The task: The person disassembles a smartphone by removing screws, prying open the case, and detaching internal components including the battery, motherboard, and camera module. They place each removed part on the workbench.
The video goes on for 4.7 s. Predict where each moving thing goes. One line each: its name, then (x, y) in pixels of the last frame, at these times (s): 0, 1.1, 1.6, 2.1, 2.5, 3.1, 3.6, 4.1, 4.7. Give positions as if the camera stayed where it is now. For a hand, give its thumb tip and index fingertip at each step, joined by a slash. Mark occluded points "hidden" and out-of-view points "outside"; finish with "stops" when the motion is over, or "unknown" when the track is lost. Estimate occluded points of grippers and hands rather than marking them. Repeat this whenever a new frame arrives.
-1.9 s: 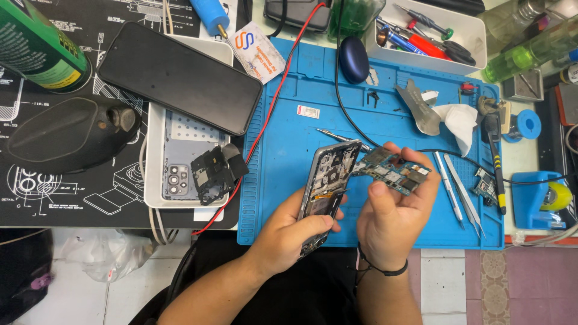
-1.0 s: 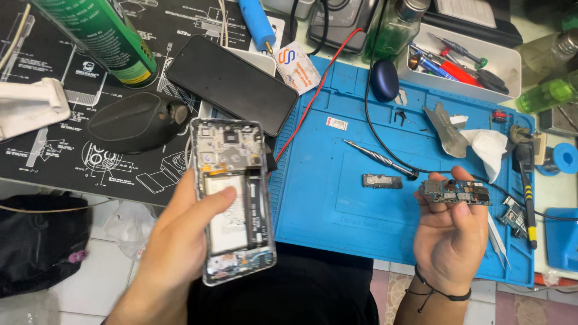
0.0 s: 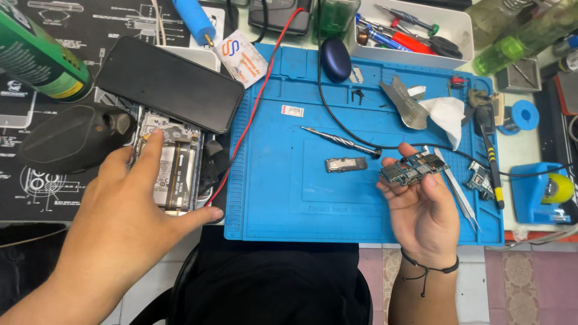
blue-green phone motherboard: (413, 169) (391, 196) (353, 227) (341, 225) (338, 223) (325, 214) (318, 206) (319, 206) (308, 187)
small camera module with copper flex: hidden (410, 180) (374, 213) hidden hidden hidden hidden hidden (317, 174)
left hand: (214, 216)/(150, 133) (279, 271)/(229, 187) (344, 259)/(306, 174) (333, 249)/(314, 177) (327, 247)/(321, 177) (316, 238)/(302, 164) (312, 231)/(292, 155) (313, 229)/(292, 152) (309, 213)/(270, 143)
right hand: (431, 177)/(407, 147) (405, 224)/(392, 169) (363, 261)/(357, 200) (360, 227)/(364, 216) (356, 224)/(359, 215) (343, 214)/(342, 203) (339, 207)/(336, 200) (354, 204)/(333, 195) (309, 93)/(310, 83)

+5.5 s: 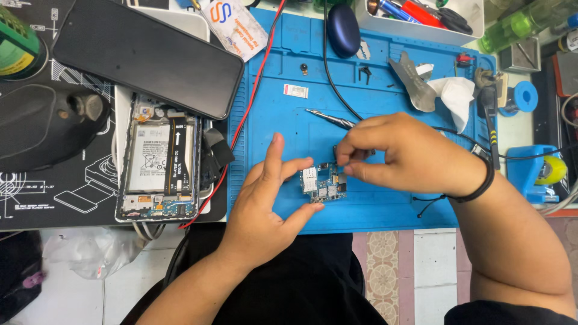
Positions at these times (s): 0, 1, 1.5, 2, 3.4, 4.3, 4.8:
blue-green phone motherboard: (323, 182) (324, 188) (323, 184) (317, 176) (332, 200) (350, 195) (347, 194)
small camera module with copper flex: (333, 169) hidden hidden hidden (311, 74) stops
square silver-rimmed camera module: hidden hidden hidden hidden hidden (376, 186) (361, 181)
left hand: (320, 206)/(277, 132) (320, 212)/(287, 135) (320, 208)/(285, 133) (317, 202)/(268, 131) (320, 218)/(298, 151) (335, 227)/(327, 185) (345, 228)/(342, 210)
right hand: (349, 174)/(341, 161) (338, 187)/(331, 180) (343, 189)/(341, 181) (321, 66)/(326, 59) (363, 182)/(347, 191) (365, 219)/(377, 211) (353, 219)/(356, 207)

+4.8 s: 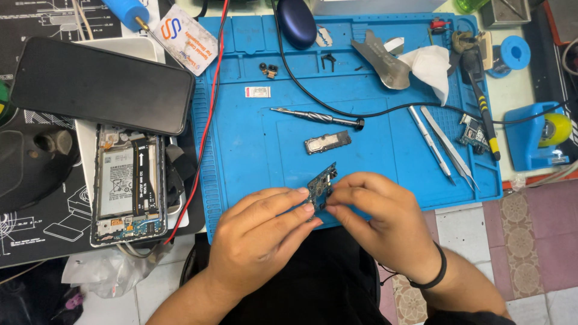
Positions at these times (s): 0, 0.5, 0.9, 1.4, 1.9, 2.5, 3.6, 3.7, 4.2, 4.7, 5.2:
blue-green phone motherboard: (320, 188) (302, 180) (283, 169) (284, 169) (316, 188) (320, 202) (308, 194) (305, 190) (282, 166) (280, 163) (279, 162)
square silver-rimmed camera module: (332, 172) (316, 164) (295, 156) (302, 160) (341, 176) hidden hidden hidden (285, 77) (268, 60) (268, 60)
left hand: (319, 223)/(310, 205) (303, 211)/(288, 192) (287, 197)/(268, 182) (251, 178)/(255, 172) (303, 224)/(292, 210) (311, 237)/(302, 224) (301, 222)/(294, 208) (299, 217)/(290, 204) (283, 199)/(270, 187) stops
right hand: (333, 211)/(333, 199) (322, 204)/(324, 194) (292, 66)/(292, 56) (319, 99)/(316, 93) (363, 175)/(355, 165) (347, 206)/(342, 194) (328, 186)/(313, 183) (327, 182)/(307, 177) (289, 83)/(292, 69) (307, 155)/(307, 143) (301, 172)/(304, 159)

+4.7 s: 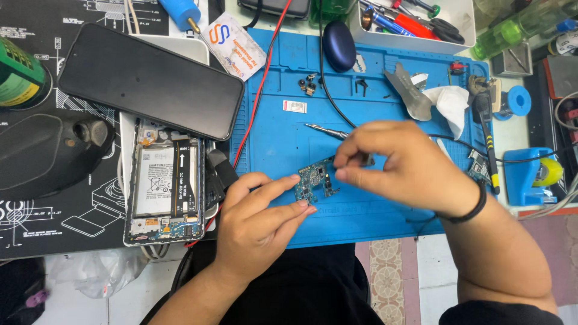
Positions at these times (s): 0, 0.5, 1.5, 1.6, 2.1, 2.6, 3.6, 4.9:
blue-green phone motherboard: (315, 180) (311, 178) (306, 173) (307, 173) (306, 176) (302, 178) (314, 195) (334, 202)
left hand: (313, 214)/(303, 202) (313, 212)/(303, 202) (309, 205)/(300, 194) (309, 205)/(299, 194) (308, 207)/(300, 195) (300, 208)/(293, 198) (304, 226)/(297, 215) (309, 229)/(304, 176)
right hand: (342, 175)/(343, 163) (329, 190)/(332, 177) (333, 156)/(341, 153) (330, 117)/(339, 113) (347, 65)/(347, 59) (478, 87)/(466, 63) (344, 223)/(353, 210) unknown

